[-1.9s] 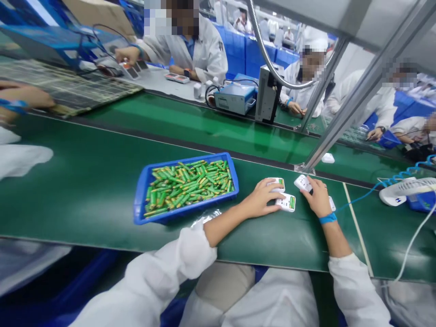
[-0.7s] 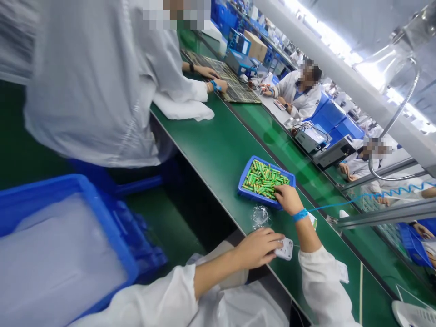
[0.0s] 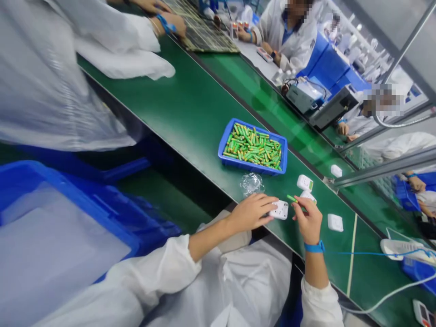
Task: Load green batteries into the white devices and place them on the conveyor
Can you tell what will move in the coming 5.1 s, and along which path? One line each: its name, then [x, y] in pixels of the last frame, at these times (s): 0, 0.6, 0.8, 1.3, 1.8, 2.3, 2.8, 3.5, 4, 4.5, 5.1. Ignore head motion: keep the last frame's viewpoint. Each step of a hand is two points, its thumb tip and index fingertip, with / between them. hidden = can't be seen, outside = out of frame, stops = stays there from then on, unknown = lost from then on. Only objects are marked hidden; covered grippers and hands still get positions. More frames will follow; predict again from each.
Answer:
white device with orange trim: [279, 210] [278, 209] [278, 209] [279, 208] [279, 209] [280, 209] [279, 210] [295, 227] [314, 230] [314, 224] [318, 228]
white device with orange trim: [336, 171] [336, 171] [336, 171] [336, 171] [336, 171] [336, 171] [336, 171] [336, 171] [336, 171] [330, 160] [286, 209]
pair of green batteries: [292, 199] [287, 213] [285, 214] [284, 210] [289, 214] [288, 211] [286, 210] [304, 231] hidden hidden hidden
left hand: [271, 218]/[277, 209] [272, 216]/[276, 210] [272, 216]/[276, 209] [273, 215]/[276, 209] [274, 215]/[277, 209] [273, 215]/[277, 209] [274, 215]/[276, 209] [288, 237]/[300, 226] [308, 161]/[311, 153] [313, 168]/[317, 162] [274, 203]/[282, 205]
right hand: [294, 204]/[291, 199] [291, 219]/[286, 213] [288, 221]/[283, 212] [288, 223]/[280, 210] [291, 221]/[289, 212] [293, 211]/[294, 204] [291, 218]/[284, 205] [296, 232]/[293, 218] [316, 242]/[317, 228] [311, 240]/[318, 224] [315, 240]/[318, 227]

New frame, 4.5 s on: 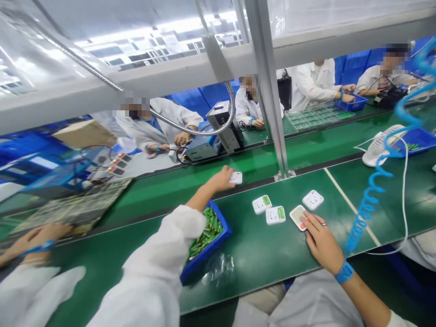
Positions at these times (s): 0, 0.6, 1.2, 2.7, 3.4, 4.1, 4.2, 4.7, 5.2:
white device with orange trim: [262, 204] [262, 204] [262, 204] [253, 220] [253, 231] [267, 229] [270, 226] [329, 194] [349, 184]
white device with orange trim: [275, 215] [275, 215] [275, 215] [274, 217] [269, 216] [277, 211] [281, 210] [340, 191] [364, 181]
white device with orange trim: [300, 217] [305, 216] [295, 210] [298, 206] [298, 206] [295, 208] [298, 206] [352, 189] [379, 178]
white device with orange trim: [235, 178] [256, 244] [247, 259] stops
left hand: [247, 187]/[246, 177] [248, 252]/[258, 243] [255, 235]/[262, 223] [255, 233]/[259, 228] [259, 240]/[262, 230] [275, 232]/[278, 213] [278, 229]/[282, 211] [328, 202]/[334, 193] [339, 201]/[342, 185]
right hand: [309, 233]/[298, 216] [311, 230]/[303, 217] [302, 220]/[294, 208] [274, 221]/[273, 206] [271, 215]/[267, 202] [298, 210]/[294, 198] [302, 209]/[297, 199] [352, 192]/[345, 183] [350, 202]/[341, 191]

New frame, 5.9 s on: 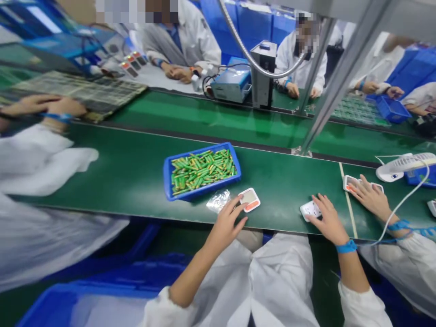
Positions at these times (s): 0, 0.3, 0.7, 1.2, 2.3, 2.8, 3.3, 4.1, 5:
white device with orange trim: [311, 211] [311, 210] [296, 198] [281, 188] hidden hidden [277, 190] stops
white device with orange trim: [249, 200] [266, 188] [279, 168] [274, 174] hidden hidden hidden [270, 168] [273, 170]
pair of green batteries: hidden hidden hidden hidden hidden [201, 165] [248, 156] [274, 167] [280, 167]
left hand: [244, 214]/[249, 204] [263, 202]/[266, 193] [277, 169]/[280, 167] [276, 165]/[281, 166] unknown
right hand: [308, 212]/[312, 196] [304, 215]/[314, 199] [290, 204]/[300, 188] [280, 197]/[286, 181] [212, 169]/[206, 168] [206, 167]/[203, 161] [255, 158]/[256, 154] [281, 172]/[276, 169] [285, 169]/[285, 164]

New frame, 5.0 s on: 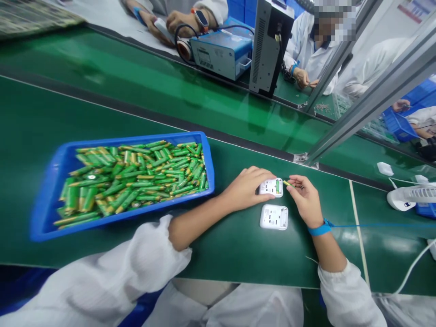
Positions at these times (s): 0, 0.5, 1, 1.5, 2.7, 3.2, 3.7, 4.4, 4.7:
white device with orange trim: [274, 217] [274, 217] [274, 217] [275, 217] hidden hidden hidden [273, 201] [273, 201]
white device with orange trim: [271, 188] [271, 188] [272, 189] [270, 179] stops
pair of green batteries: [283, 185] [280, 187] [279, 188] [277, 177] hidden [277, 180] stops
pair of green batteries: hidden hidden hidden hidden hidden hidden [199, 170] [284, 202] [281, 202]
left hand: [273, 196]/[276, 180] [274, 197]/[277, 182] [274, 196]/[277, 183] [271, 187]/[275, 174] unknown
right hand: [288, 186]/[287, 178] [286, 189]/[281, 185] [284, 188]/[277, 183] [280, 211]/[280, 196] [176, 171]/[170, 169] [182, 174]/[185, 175] [200, 176]/[188, 171] [283, 205]/[278, 198] [284, 204]/[278, 199]

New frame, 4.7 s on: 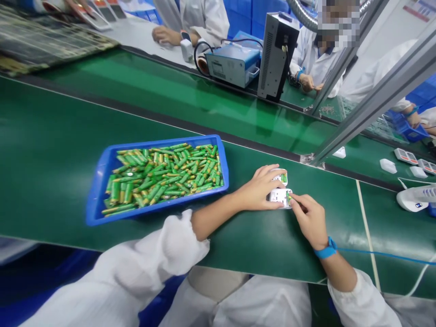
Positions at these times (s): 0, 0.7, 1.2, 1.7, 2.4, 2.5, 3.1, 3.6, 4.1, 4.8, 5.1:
white device with orange trim: [281, 198] [280, 197] [279, 198] [280, 201] [279, 202] [280, 201] [281, 202] [282, 200] [291, 198] [299, 184] [302, 185]
white device with orange trim: [280, 178] [280, 178] [280, 178] [280, 178] [280, 178] [280, 178] [280, 178] [280, 178] [280, 181] [286, 194] [289, 194]
pair of green batteries: [289, 199] [287, 200] [291, 200] [293, 201] [292, 202] [294, 204] [290, 203] [291, 201] [299, 201] hidden hidden
left hand: [280, 206]/[285, 191] [282, 207]/[286, 191] [279, 205]/[283, 190] [278, 219]/[283, 193] [278, 217]/[283, 193] [278, 217]/[282, 194] [279, 216]/[283, 193] [282, 208]/[287, 189] [273, 183]/[286, 173] [273, 198]/[282, 204] [277, 194]/[282, 198]
right hand: [291, 200]/[286, 196] [290, 212]/[281, 209] [294, 205]/[289, 203] [296, 199]/[292, 196] [297, 201]/[293, 198] [297, 198]/[295, 195] [301, 214]/[287, 198] [282, 208]/[285, 191] [289, 207]/[296, 192] [291, 198]/[289, 183] [285, 200]/[287, 185]

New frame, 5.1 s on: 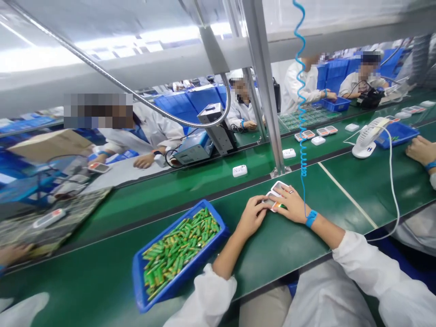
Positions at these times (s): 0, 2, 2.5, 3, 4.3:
white device with orange trim: [239, 171] hidden hidden [264, 162] [277, 212]
white device with orange trim: [289, 153] [289, 153] [289, 146] [278, 156] [283, 207]
white device with orange trim: [318, 140] [318, 140] [318, 140] [318, 140] [298, 156]
left hand: [264, 209]/[271, 209] [265, 163]/[265, 160] [268, 165]/[270, 156] [257, 172]/[258, 165] [276, 227]/[270, 207]
right hand: [274, 209]/[269, 198] [241, 206]/[234, 208] [241, 205]/[234, 207] [266, 174]/[266, 180] [293, 160]/[298, 151]

